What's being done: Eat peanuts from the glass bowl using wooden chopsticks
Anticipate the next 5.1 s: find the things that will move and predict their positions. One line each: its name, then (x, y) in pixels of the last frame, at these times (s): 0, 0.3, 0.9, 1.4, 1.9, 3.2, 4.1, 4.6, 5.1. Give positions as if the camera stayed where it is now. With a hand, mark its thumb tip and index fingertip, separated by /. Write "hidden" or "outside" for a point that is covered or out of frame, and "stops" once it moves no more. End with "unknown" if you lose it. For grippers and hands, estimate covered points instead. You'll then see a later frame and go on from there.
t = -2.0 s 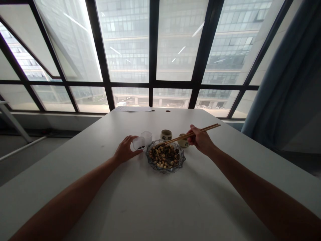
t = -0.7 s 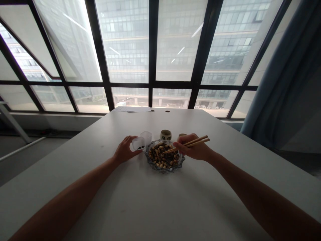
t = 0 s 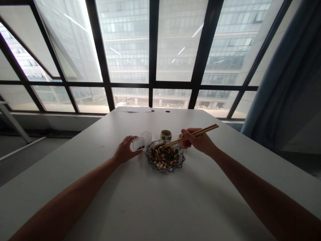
pair of wooden chopsticks: (190, 137) (193, 134) (190, 150) (174, 159) (162, 151) (197, 154) (195, 163) (200, 155) (199, 155)
right hand: (179, 130)/(182, 139) (182, 126)/(183, 136) (173, 146)/(182, 153) (161, 156)/(164, 158) (151, 149)/(154, 151) (193, 145)/(187, 152) (182, 155)/(188, 164) (188, 147)/(191, 159) (187, 147)/(188, 156)

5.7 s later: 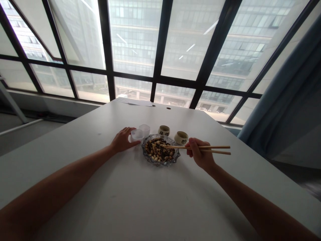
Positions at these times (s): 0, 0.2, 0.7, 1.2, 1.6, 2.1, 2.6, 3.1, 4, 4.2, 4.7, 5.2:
pair of wooden chopsticks: (196, 148) (193, 150) (186, 155) (182, 157) (190, 152) (189, 152) (187, 161) (192, 150) (190, 156) (190, 154) (190, 160) (189, 162)
translucent plastic cup with dark bits: (137, 136) (137, 136) (137, 136) (137, 136) (137, 137) (134, 133) (131, 132) (130, 133) (132, 135) stops
left hand: (139, 141)/(137, 130) (140, 142)/(138, 130) (140, 142)/(138, 130) (139, 142)/(137, 130) (139, 142)/(137, 130) (137, 139)/(133, 128) (133, 136)/(131, 125) (131, 137)/(130, 126) (134, 140)/(134, 128) stops
right hand: (190, 139)/(186, 149) (183, 142)/(185, 151) (174, 150)/(177, 154) (172, 155)/(174, 156) (180, 146)/(180, 151) (189, 144)/(181, 149) (181, 158)/(177, 158) (196, 141)/(186, 147) (188, 151)/(182, 154) (191, 147)/(183, 152) (185, 154)/(181, 156) (184, 156)/(179, 158)

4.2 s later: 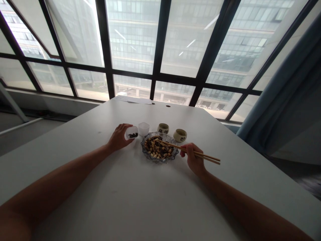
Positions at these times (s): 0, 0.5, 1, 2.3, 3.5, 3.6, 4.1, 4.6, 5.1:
pair of wooden chopsticks: (188, 151) (187, 157) (186, 158) (180, 135) (184, 133) (180, 136) (183, 134) (183, 135) (187, 129)
right hand: (188, 144)/(181, 149) (183, 151)/(179, 153) (181, 153)/(177, 155) (173, 123)/(171, 137) (173, 126)/(173, 136) (169, 131)/(172, 139) (174, 127)/(176, 137) (171, 130)/(177, 140) (182, 119)/(178, 130)

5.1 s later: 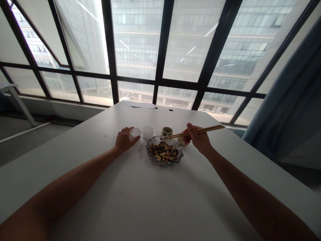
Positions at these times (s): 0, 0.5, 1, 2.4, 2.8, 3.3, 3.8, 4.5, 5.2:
pair of wooden chopsticks: (192, 133) (192, 133) (189, 142) (195, 153) (194, 153) (199, 149) (199, 146) (201, 147) (196, 147)
translucent plastic cup: (148, 133) (148, 133) (148, 133) (154, 129) (149, 131) stops
ceramic teacup with black characters: (167, 133) (167, 133) (167, 133) (167, 133) (167, 133) (168, 132) (171, 126) (166, 130) (165, 132)
left hand: (139, 136)/(134, 128) (135, 135)/(132, 126) (138, 136)/(134, 126) (151, 134)/(155, 126) (151, 132)/(150, 124) (171, 136)/(168, 125) (169, 133)/(173, 122) (170, 135)/(162, 129) (150, 132)/(150, 128)
right hand: (187, 123)/(183, 133) (186, 124)/(183, 134) (177, 136)/(179, 144) (191, 148)/(186, 149) (191, 147)/(186, 149) (197, 141)/(191, 145) (196, 141)/(192, 142) (200, 138)/(190, 148) (188, 140)/(184, 147)

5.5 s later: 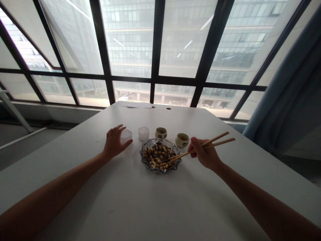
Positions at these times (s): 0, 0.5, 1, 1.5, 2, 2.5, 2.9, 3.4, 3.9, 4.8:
pair of wooden chopsticks: (199, 149) (194, 145) (193, 150) (192, 133) (183, 134) (183, 141) (182, 148) (189, 144) (190, 146) (187, 147)
right hand: (192, 137)/(188, 152) (194, 134)/(187, 145) (194, 141)/(185, 148) (187, 126)/(182, 132) (178, 124)/(175, 134) unknown

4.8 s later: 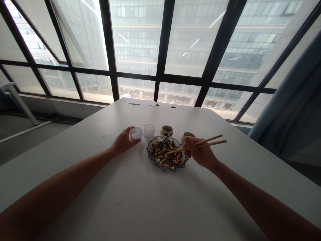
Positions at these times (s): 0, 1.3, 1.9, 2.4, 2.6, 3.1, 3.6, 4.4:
pair of wooden chopsticks: (197, 146) (196, 143) (197, 152) (197, 146) (184, 140) (165, 140) (190, 147) (198, 141)
left hand: (139, 139)/(135, 128) (140, 142)/(141, 131) (141, 143)/(140, 131) stops
right hand: (185, 137)/(185, 149) (199, 132)/(192, 141) (191, 144)/(187, 150) (195, 135)/(187, 143) (175, 135)/(172, 142) (156, 136)/(159, 142) (179, 140)/(181, 150) (188, 133)/(186, 144)

